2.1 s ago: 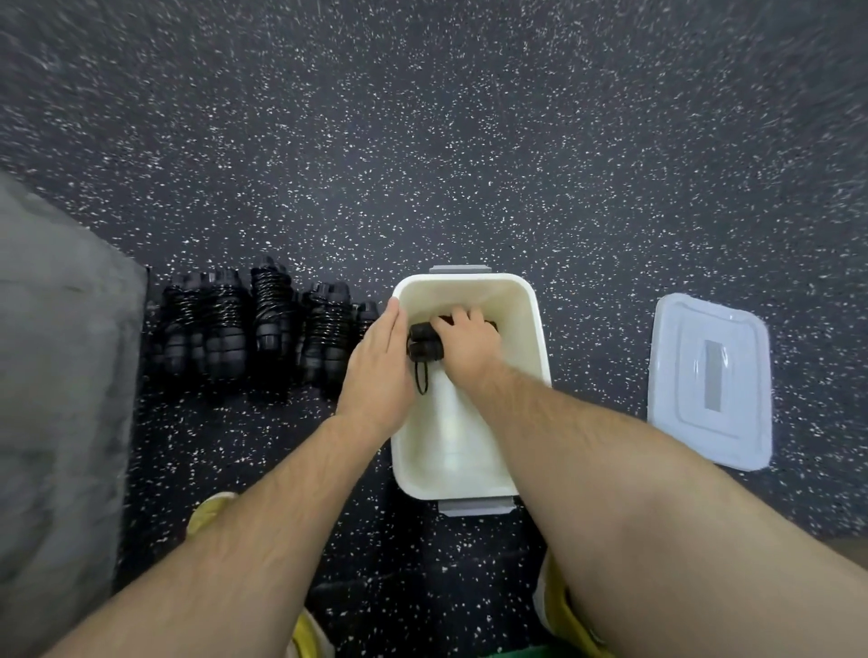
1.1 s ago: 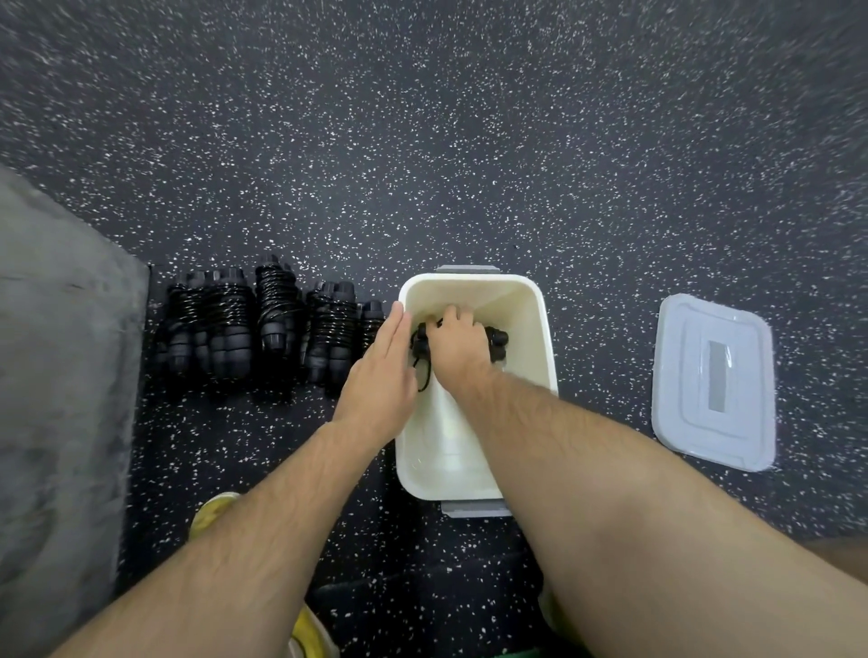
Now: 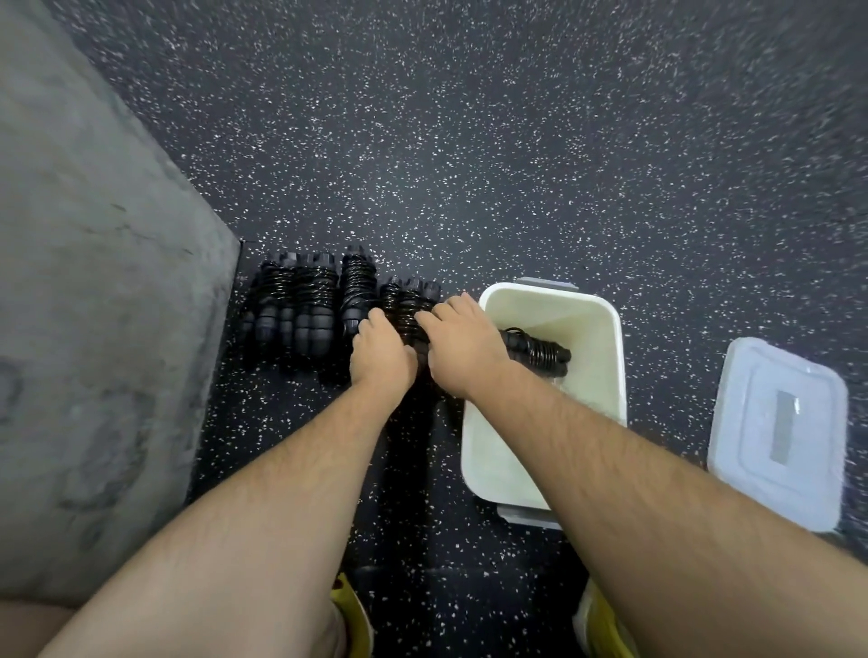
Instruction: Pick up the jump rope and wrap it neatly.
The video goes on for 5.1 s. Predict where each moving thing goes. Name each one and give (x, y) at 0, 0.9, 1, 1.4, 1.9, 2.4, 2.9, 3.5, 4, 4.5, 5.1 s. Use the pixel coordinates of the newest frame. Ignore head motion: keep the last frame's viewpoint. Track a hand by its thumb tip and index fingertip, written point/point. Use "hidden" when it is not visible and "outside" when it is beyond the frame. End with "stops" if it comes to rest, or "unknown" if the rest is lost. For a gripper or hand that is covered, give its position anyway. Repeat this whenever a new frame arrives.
black wrapped jump rope: (414, 323) (550, 333) (547, 356) (520, 394) stops
black wrapped jump rope: (316, 305) (316, 305) (316, 305) (316, 305) (316, 305) (316, 305) (319, 297) (382, 323) (525, 401) (507, 435) (507, 441)
left hand: (407, 350)/(381, 321) (496, 334)/(485, 289) (491, 352)/(483, 310) (478, 381)/(483, 336) (483, 377)/(479, 329) (381, 323)/(362, 292) (336, 314)/(290, 306) (399, 353)/(374, 294) (513, 431)/(509, 371) (503, 439)/(507, 388) (463, 358)/(452, 334)
right hand: (428, 340)/(427, 327) (537, 369)/(564, 314) (538, 383)/(564, 346) (509, 415)/(511, 369) (512, 413)/(519, 371) (405, 322)/(400, 295) (371, 330)/(362, 298) (398, 351)/(385, 282) (541, 440)/(541, 383) (519, 468)/(515, 420) (510, 350)/(509, 346)

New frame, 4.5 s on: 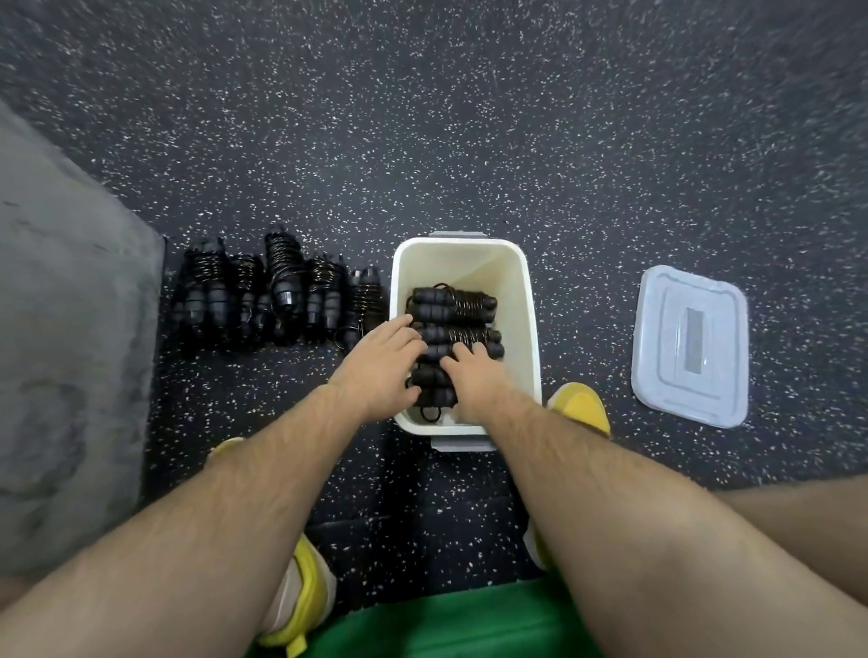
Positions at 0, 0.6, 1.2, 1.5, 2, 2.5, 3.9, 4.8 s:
black wrapped jump rope: (285, 274) (285, 274) (283, 265) (299, 267) (425, 264) (455, 296) (460, 287) (460, 287)
black wrapped jump rope: (206, 285) (206, 285) (206, 285) (206, 285) (206, 285) (206, 285) (218, 279) (294, 264)
left hand: (427, 380)/(428, 334) (377, 308)/(367, 290) (307, 296)/(303, 275) (285, 288)/(284, 273) (397, 266)/(382, 245) (403, 319)/(391, 273) (235, 282)/(199, 250) (254, 278)/(259, 246)
right hand: (456, 410)/(448, 367) (416, 294)/(419, 292) (309, 287)/(301, 266) (330, 295)/(300, 245) (427, 298)/(428, 240) (442, 322)/(442, 279) (238, 282)/(228, 244) (314, 291)/(277, 220)

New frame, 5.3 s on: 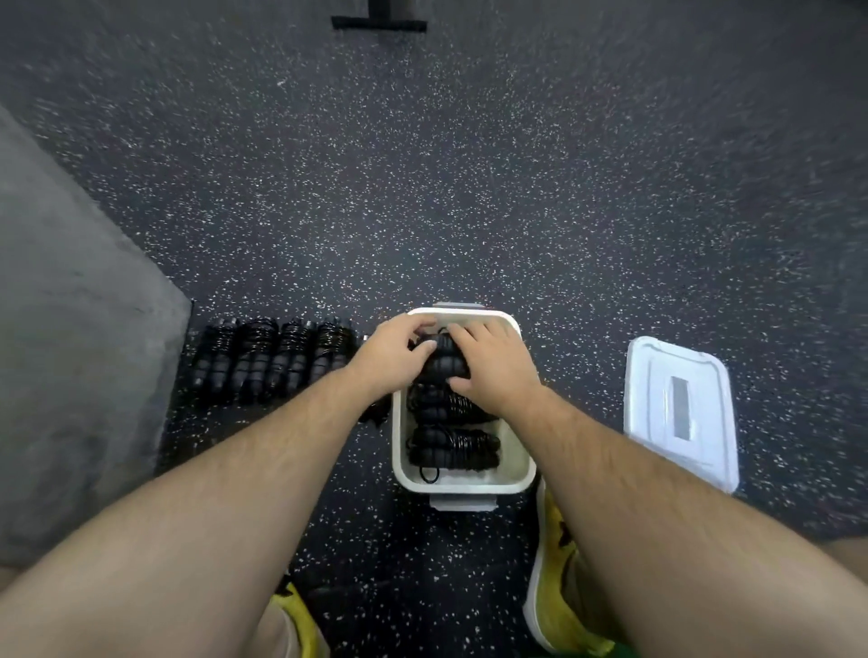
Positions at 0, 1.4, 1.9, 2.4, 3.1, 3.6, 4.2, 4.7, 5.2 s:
black wrapped jump rope: (448, 358) (448, 380) (460, 388) stops
black wrapped jump rope: (331, 354) (331, 354) (331, 354) (328, 344) (364, 341) (464, 422) (459, 431) stops
left hand: (431, 342)/(436, 321) (435, 361)/(436, 367) (349, 363)/(338, 352) (334, 362)/(330, 348) (344, 344)/(349, 319) (465, 423)/(472, 407) (440, 451)/(446, 418) (447, 455)/(450, 425) (447, 442)/(452, 390)
right hand: (450, 382)/(451, 333) (457, 367)/(455, 356) (351, 354)/(353, 355) (350, 360)/(342, 332) (386, 365)/(363, 304) (467, 457)/(473, 407) (453, 461)/(462, 412) (457, 464)/(466, 427) (459, 449)/(471, 414)

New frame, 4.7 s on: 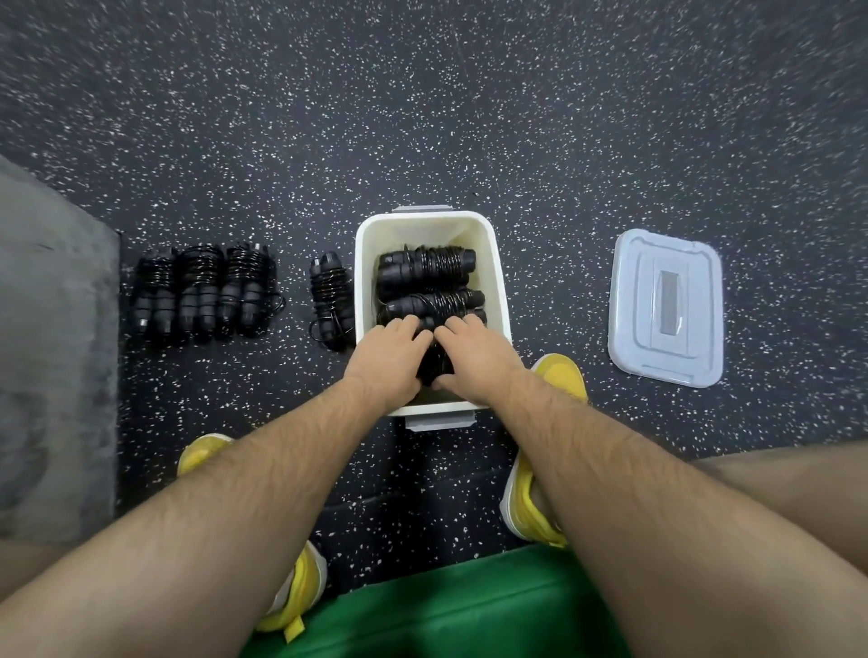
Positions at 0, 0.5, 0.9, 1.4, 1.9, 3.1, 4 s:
black wrapped jump rope: (332, 300) (332, 300) (332, 300) (332, 300) (330, 290) (437, 355) (428, 376)
left hand: (421, 374)/(422, 342) (420, 360)/(422, 305) (391, 321)/(387, 301) (325, 318)/(317, 292) (342, 315)/(333, 286) (403, 375)/(426, 342) (417, 351)/(427, 333)
right hand: (433, 382)/(440, 344) (434, 367)/(445, 329) (412, 313)/(419, 305) (321, 310)/(324, 288) (325, 307)/(330, 289) (466, 375)/(463, 345) (447, 384)/(431, 357)

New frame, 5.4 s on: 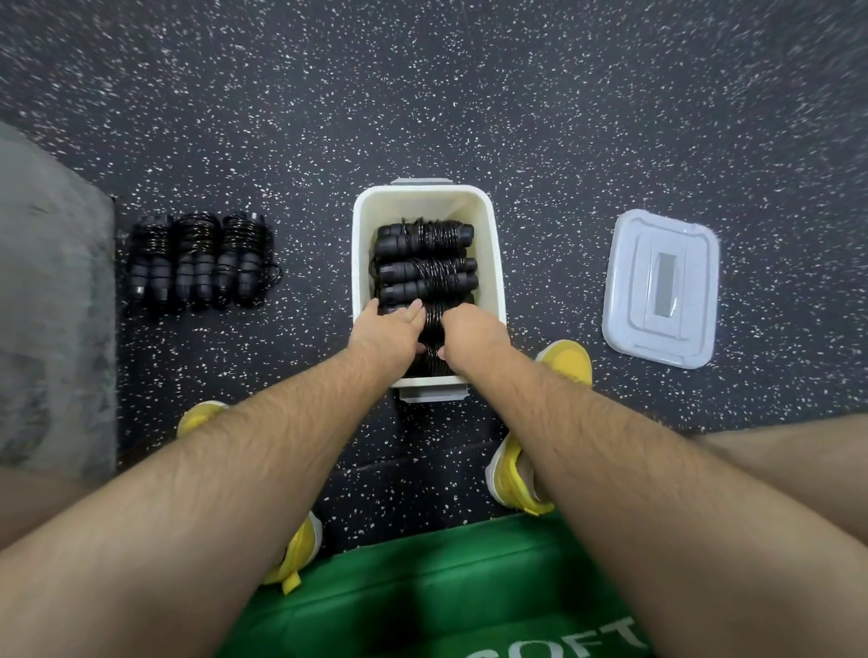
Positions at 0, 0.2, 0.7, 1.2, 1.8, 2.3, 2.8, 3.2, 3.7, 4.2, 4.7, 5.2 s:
black wrapped jump rope: (241, 259) (241, 259) (241, 259) (235, 243) (271, 237) (407, 213) (425, 223) (429, 238) (428, 231) (428, 224) stops
black wrapped jump rope: (197, 259) (197, 259) (197, 259) (197, 259) (197, 259) (197, 259) (197, 259) (197, 259) (197, 259) (197, 259) (220, 244) (302, 210)
left hand: (404, 346)/(422, 302) (416, 325)/(421, 318) (269, 290)/(262, 253) (253, 271)/(253, 252) (247, 265)/(254, 254) (382, 221)/(401, 181) (405, 232)/(406, 214) (411, 250)/(417, 227) (401, 224)/(408, 214) (226, 247)/(217, 228) (221, 274)/(218, 245) (268, 217)/(287, 181)
right hand: (447, 345)/(451, 334) (437, 328)/(437, 329) (269, 272)/(264, 251) (265, 290)/(250, 245) (311, 265)/(281, 216) (417, 245)/(418, 178) (422, 251)/(434, 213) (441, 259)/(443, 233) (418, 220)/(420, 189) (244, 259)/(223, 217) (246, 270)/(225, 228) (327, 233)/(301, 169)

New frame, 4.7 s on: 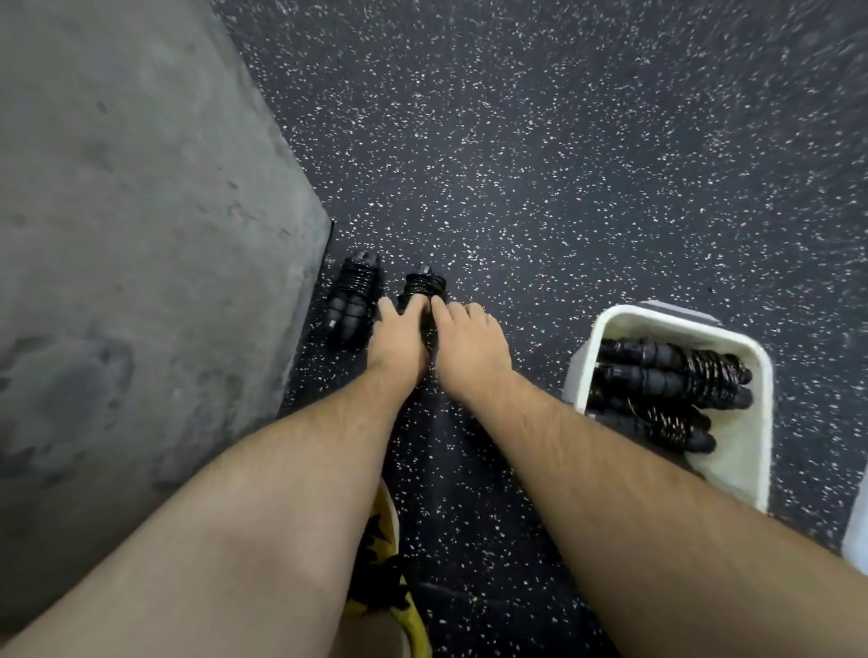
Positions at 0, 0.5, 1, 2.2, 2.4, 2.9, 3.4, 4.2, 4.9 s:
black wrapped jump rope: (422, 303) (557, 325) (671, 438) (661, 419) (669, 441) (669, 441) (669, 441) hidden hidden
black wrapped jump rope: (353, 298) (353, 298) (353, 298) (353, 298) (353, 298) (353, 298) (361, 291) (691, 471) (680, 462)
left hand: (414, 334)/(419, 303) (523, 325)/(564, 298) (644, 459)/(675, 394) (663, 389)/(667, 341) (668, 388)/(667, 339) (405, 311)/(384, 277) (376, 329)/(330, 278) (656, 514)/(686, 424) (675, 478)/(666, 416)
right hand: (446, 345)/(440, 295) (576, 358)/(578, 285) (673, 472)/(707, 402) (680, 386)/(693, 350) (683, 378)/(687, 342) (454, 330)/(448, 282) (405, 340)/(397, 291) (706, 518)/(710, 425) (705, 477)/(713, 417)

